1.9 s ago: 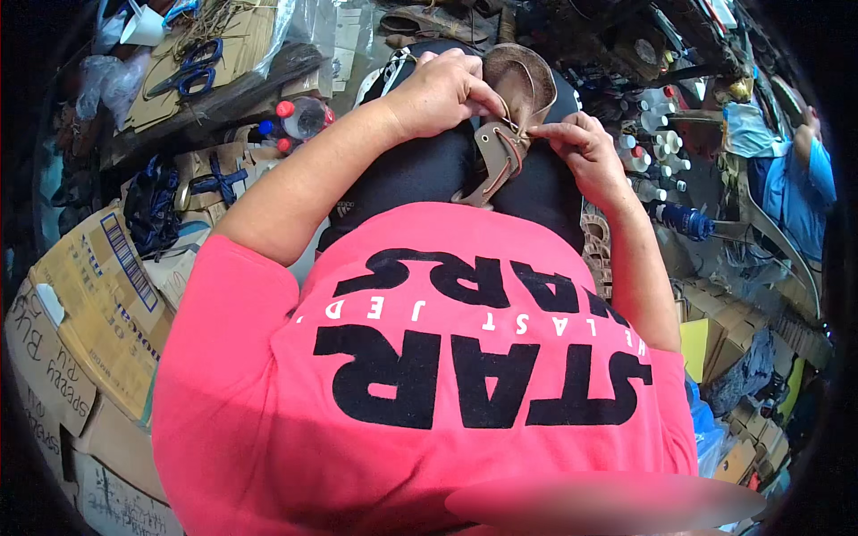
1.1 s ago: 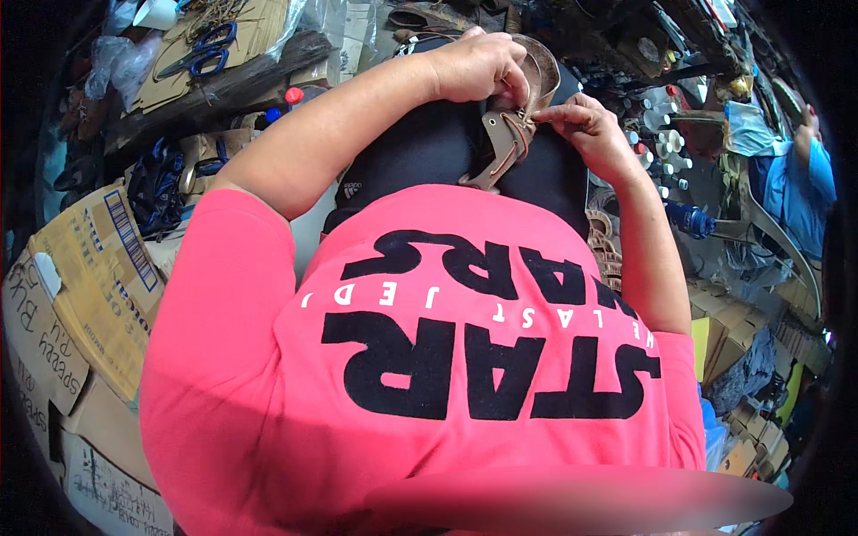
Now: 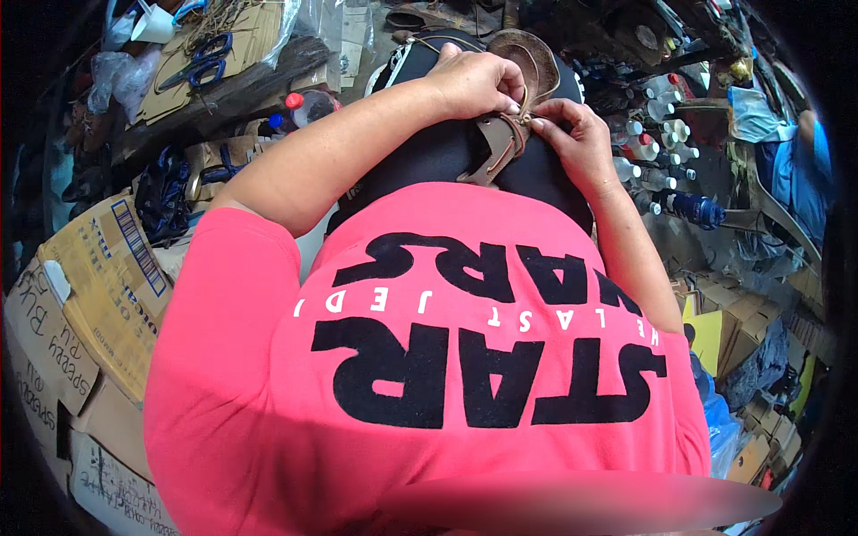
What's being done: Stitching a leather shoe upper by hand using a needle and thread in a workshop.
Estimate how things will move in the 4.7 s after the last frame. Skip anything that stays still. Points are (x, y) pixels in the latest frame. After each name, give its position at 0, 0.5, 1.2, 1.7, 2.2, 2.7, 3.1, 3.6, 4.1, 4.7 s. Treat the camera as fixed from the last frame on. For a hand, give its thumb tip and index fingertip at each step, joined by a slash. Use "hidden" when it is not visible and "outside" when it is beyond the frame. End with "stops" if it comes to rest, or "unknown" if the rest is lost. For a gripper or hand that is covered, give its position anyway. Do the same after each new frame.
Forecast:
tan thread with needles: (526, 107) (538, 111) (547, 107) (509, 90) (642, 164) (551, 111) (556, 125) (541, 111) (571, 127) (547, 109)
left hand: (511, 109)/(510, 96) (499, 99)/(500, 91) (498, 100)/(496, 97) (411, 73)/(420, 74) outside/(420, 8) unknown
right hand: (536, 125)/(537, 112) (562, 129)/(571, 125) (561, 121)/(564, 117) (583, 135)/(575, 128) (646, 75)/(621, 93) (730, 285)/(735, 274) (579, 157)/(584, 150) (652, 192)/(652, 186) (573, 122)/(573, 112) (555, 118)/(549, 107)

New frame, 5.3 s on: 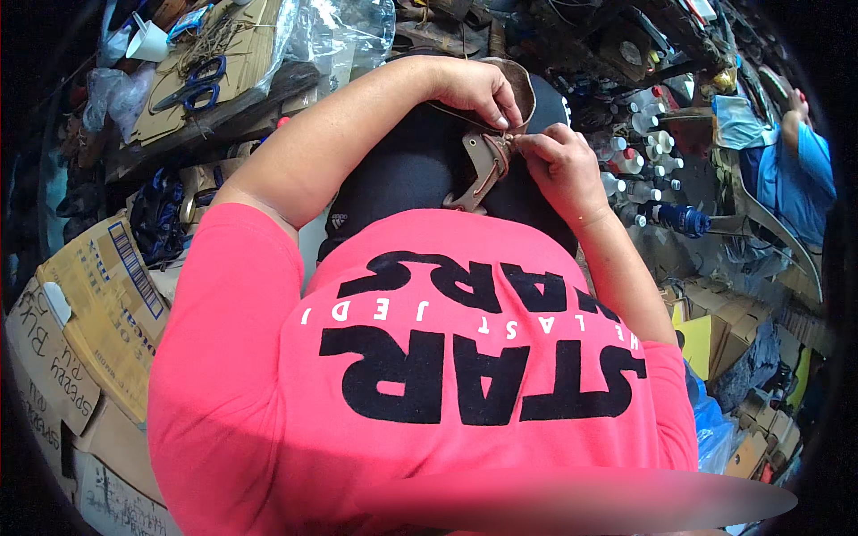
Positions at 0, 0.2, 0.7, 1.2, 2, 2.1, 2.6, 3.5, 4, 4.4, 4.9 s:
brown leather shoe upper: (497, 137) (494, 139) (493, 130) (492, 128) (492, 128) (498, 113) (513, 121) (494, 147) (503, 143) stops
tan thread with needles: (511, 135) (506, 138) (514, 140) (509, 137) (526, 158) (526, 158) (526, 158) (531, 112) (510, 126) stops
left hand: (501, 133)/(515, 131) (491, 133)/(512, 131) (465, 126)/(483, 90) (359, 24)/(391, 33) (439, 145)/(426, 83) (487, 189)/(483, 115) (501, 176)/(506, 139) (523, 122)/(526, 101) (510, 124)/(523, 123) (510, 125)/(523, 124) (503, 132)/(526, 127)
right hand: (532, 152)/(522, 145) (533, 152)/(521, 149) (535, 140)/(537, 133) (621, 116)/(603, 111) (562, 121)/(564, 75) (528, 114)/(528, 75) (527, 118)/(535, 106) (570, 167)/(573, 164) (547, 161)/(538, 147) (537, 159)/(532, 147) (537, 154)/(530, 143)

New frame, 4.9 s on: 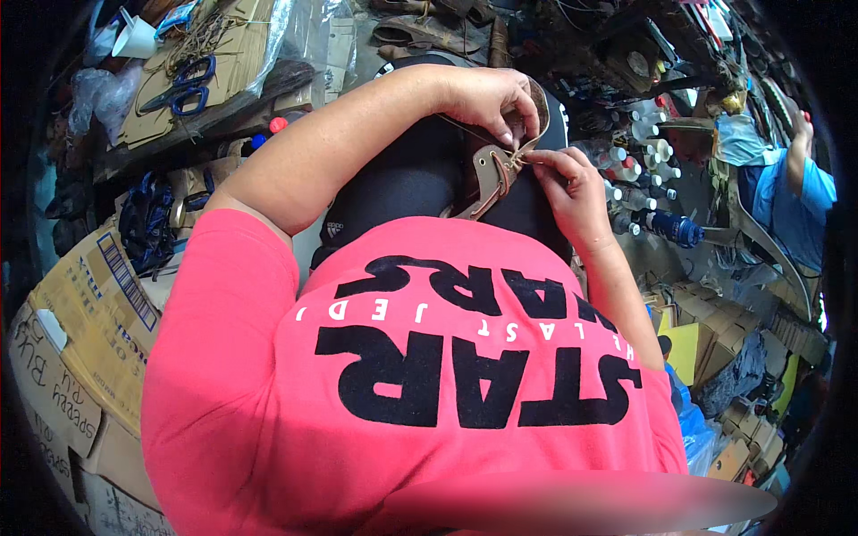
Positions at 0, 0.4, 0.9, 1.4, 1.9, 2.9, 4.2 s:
tan thread with needles: (519, 157) (524, 160) (517, 164) (502, 152) (517, 156) (519, 161) (549, 181)
left hand: (505, 144)/(530, 139) (508, 147)/(537, 140) (508, 148)/(537, 142) (465, 112)/(491, 110) (474, 133)/(495, 132) (483, 140)/(497, 141) (492, 137)/(499, 134)
right hand: (539, 169)/(533, 158) (547, 174)/(538, 163) (547, 173)/(537, 163) (539, 177)/(529, 160) (554, 170)/(530, 152) (541, 172)/(528, 150) (562, 200)/(565, 196)

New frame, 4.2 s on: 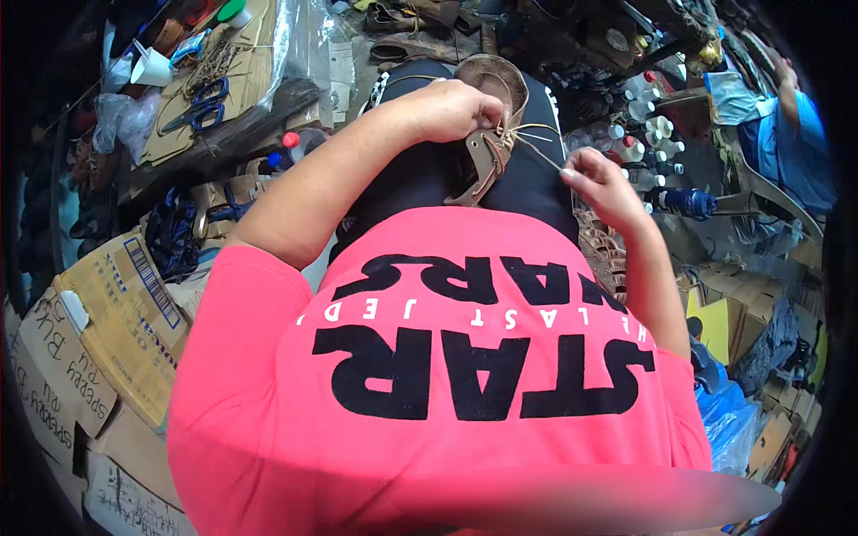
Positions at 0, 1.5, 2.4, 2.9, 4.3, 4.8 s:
brown leather shoe upper: (491, 131) (494, 125) (494, 125) (494, 125) (490, 150) (478, 138)
tan thread with needles: (528, 138) (495, 126) (485, 129) (534, 141) (543, 154) (530, 138)
left hand: (484, 124)/(491, 121) (108, 103)/(107, 94) (319, 95)/(319, 102) (486, 135)/(483, 122) (517, 130)/(542, 103) (494, 124)/(495, 116)
right hand: (562, 175)/(565, 172) (688, 206)/(689, 191) (592, 162)/(598, 157) (583, 160)/(587, 164) (627, 175)/(624, 169) (567, 133)/(565, 123)

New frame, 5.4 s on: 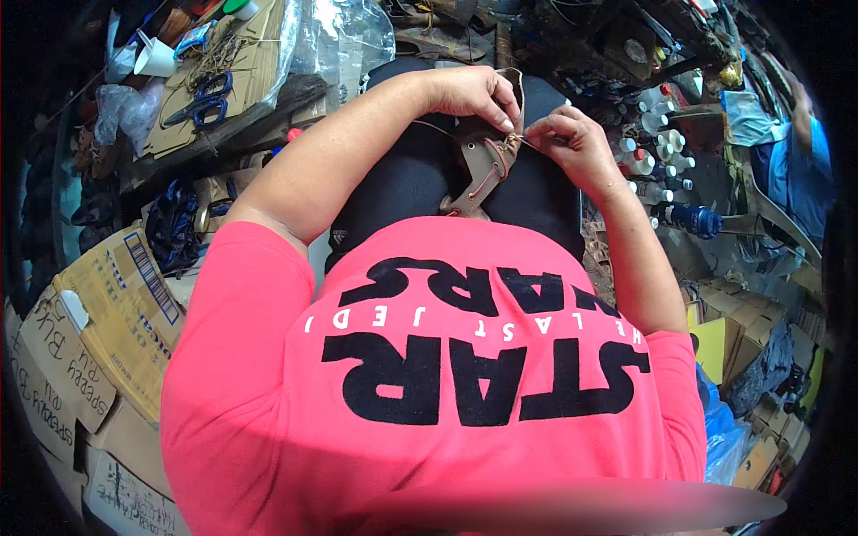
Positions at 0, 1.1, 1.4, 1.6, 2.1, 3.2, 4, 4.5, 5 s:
brown leather shoe upper: (489, 147) (493, 131) (493, 131) (493, 131) (493, 131) (504, 140) (564, 170) (585, 173) (530, 142)
tan thread with needles: (517, 137) (511, 144) (481, 122) (436, 91) (461, 123) (526, 145) (423, 131) stops
left hand: (507, 134)/(514, 131) (453, 129)/(468, 98) (389, 89)/(384, 81) (334, 30)/(348, 39) (318, 62)/(322, 78) (487, 114)/(475, 100) (521, 234)/(550, 186) (535, 235)/(569, 192) (497, 212)/(510, 175)
right hand: (539, 143)/(531, 133) (536, 162)/(537, 149) (570, 149)/(577, 135) (541, 152)/(550, 138) (623, 123)/(612, 155) (545, 132)/(556, 121) (591, 172)/(599, 190) (611, 189)/(614, 202) (549, 154)/(560, 163)

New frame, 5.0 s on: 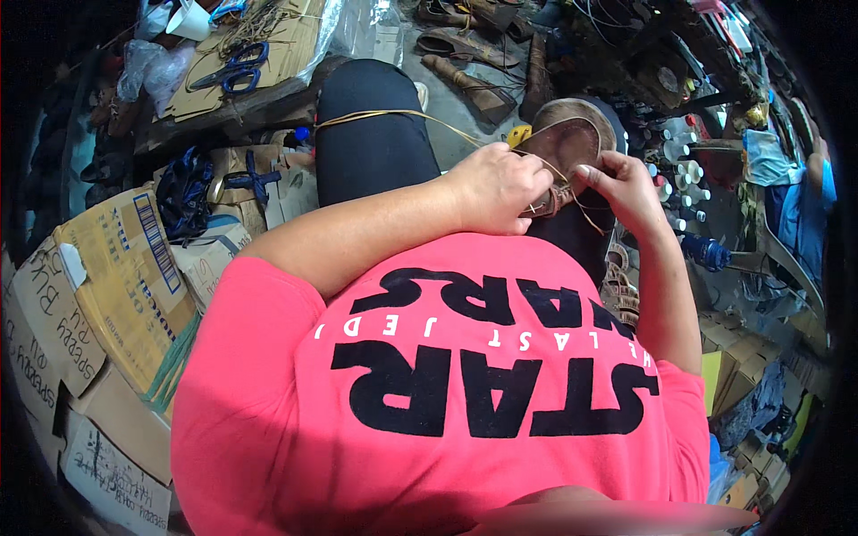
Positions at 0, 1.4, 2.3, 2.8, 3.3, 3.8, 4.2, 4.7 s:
brown leather shoe upper: (563, 155) (539, 162) (532, 160) (533, 153) stops
tan thread with needles: (463, 134) (577, 169) (561, 161) (550, 155) (513, 126) (532, 148) (548, 151) (549, 150)
left hand: (520, 220)/(538, 185) (558, 147)/(564, 141) (541, 151)/(565, 143) (546, 115)/(557, 95) (468, 88)/(453, 78) (482, 140)/(494, 133) (512, 138)/(532, 136) (512, 139)/(532, 138)
right hand: (578, 170)/(587, 180) (583, 183)/(578, 172) (576, 177)/(567, 164) (563, 169)/(568, 150) (550, 144)/(561, 125) (565, 172)/(564, 162) (575, 171)/(563, 157) (578, 175)/(561, 154)

